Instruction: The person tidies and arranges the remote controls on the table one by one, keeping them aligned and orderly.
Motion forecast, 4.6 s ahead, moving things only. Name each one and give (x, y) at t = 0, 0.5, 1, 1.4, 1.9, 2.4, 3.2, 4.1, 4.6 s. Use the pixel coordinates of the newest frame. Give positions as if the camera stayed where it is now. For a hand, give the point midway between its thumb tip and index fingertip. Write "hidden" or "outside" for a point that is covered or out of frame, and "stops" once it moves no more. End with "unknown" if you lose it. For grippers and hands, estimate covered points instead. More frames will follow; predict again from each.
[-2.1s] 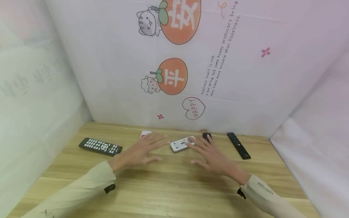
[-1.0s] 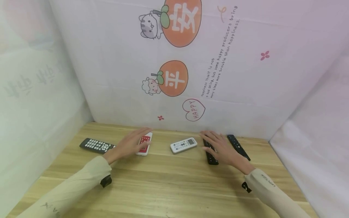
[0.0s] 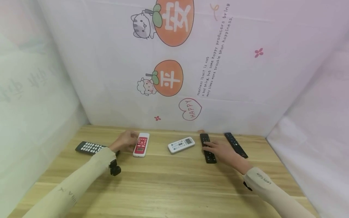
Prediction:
long black remote: (208, 148) (209, 150) (209, 152) (210, 156) (212, 159) (210, 159) (203, 163) (196, 175) (194, 176)
right hand: (213, 150) (211, 150) (207, 154) (207, 151) (209, 152) (208, 149) (205, 152) (201, 162) (198, 163)

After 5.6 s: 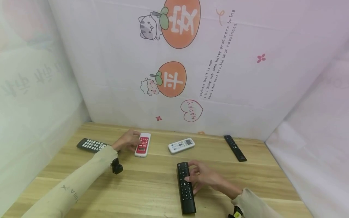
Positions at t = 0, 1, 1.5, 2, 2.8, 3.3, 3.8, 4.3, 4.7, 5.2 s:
right hand: (189, 173) (188, 177) (188, 176) (188, 173) (196, 157) (199, 154) (208, 150) (217, 146) (224, 144) (230, 145)

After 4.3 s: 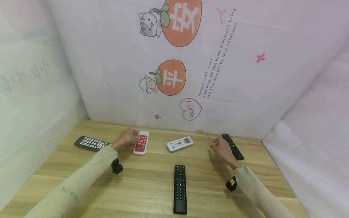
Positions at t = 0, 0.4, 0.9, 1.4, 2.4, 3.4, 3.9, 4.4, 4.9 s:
slim black remote with a round silver button: (233, 147) (233, 147) (233, 147) (232, 147) (229, 149) (227, 151) (224, 150) (218, 149) (215, 153)
right hand: (216, 144) (222, 143) (228, 144) (234, 142) (232, 143) (233, 145) (231, 143) (225, 143) (221, 146)

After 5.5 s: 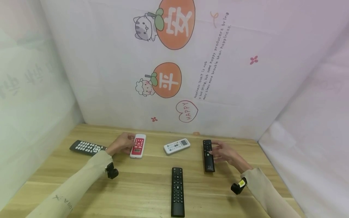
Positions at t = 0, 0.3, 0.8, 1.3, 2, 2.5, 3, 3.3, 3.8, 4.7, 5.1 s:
slim black remote with a round silver button: (208, 156) (206, 158) (204, 162) (201, 165) (197, 172) (194, 179) (194, 186) (195, 190) stops
right hand: (215, 148) (212, 149) (210, 151) (207, 155) (202, 160) (200, 166) (199, 174) (199, 177) (201, 179) (202, 161) (199, 152)

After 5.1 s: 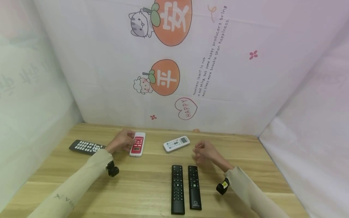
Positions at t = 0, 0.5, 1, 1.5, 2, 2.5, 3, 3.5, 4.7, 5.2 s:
white remote with a gray display: (177, 144) (177, 144) (177, 144) (176, 144) (176, 145) (176, 136) (178, 135) (180, 136) (193, 147) (198, 153)
right hand: (198, 150) (196, 145) (194, 139) (185, 138) (185, 144) (187, 135) (191, 129) (192, 130) (201, 135) (205, 140)

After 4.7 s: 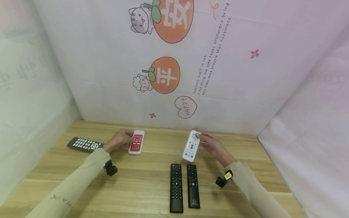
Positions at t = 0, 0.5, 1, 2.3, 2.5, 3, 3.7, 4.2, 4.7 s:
white remote with a gray display: (192, 146) (198, 152) (203, 162) (209, 179) stops
right hand: (201, 134) (205, 139) (206, 148) (211, 165) stops

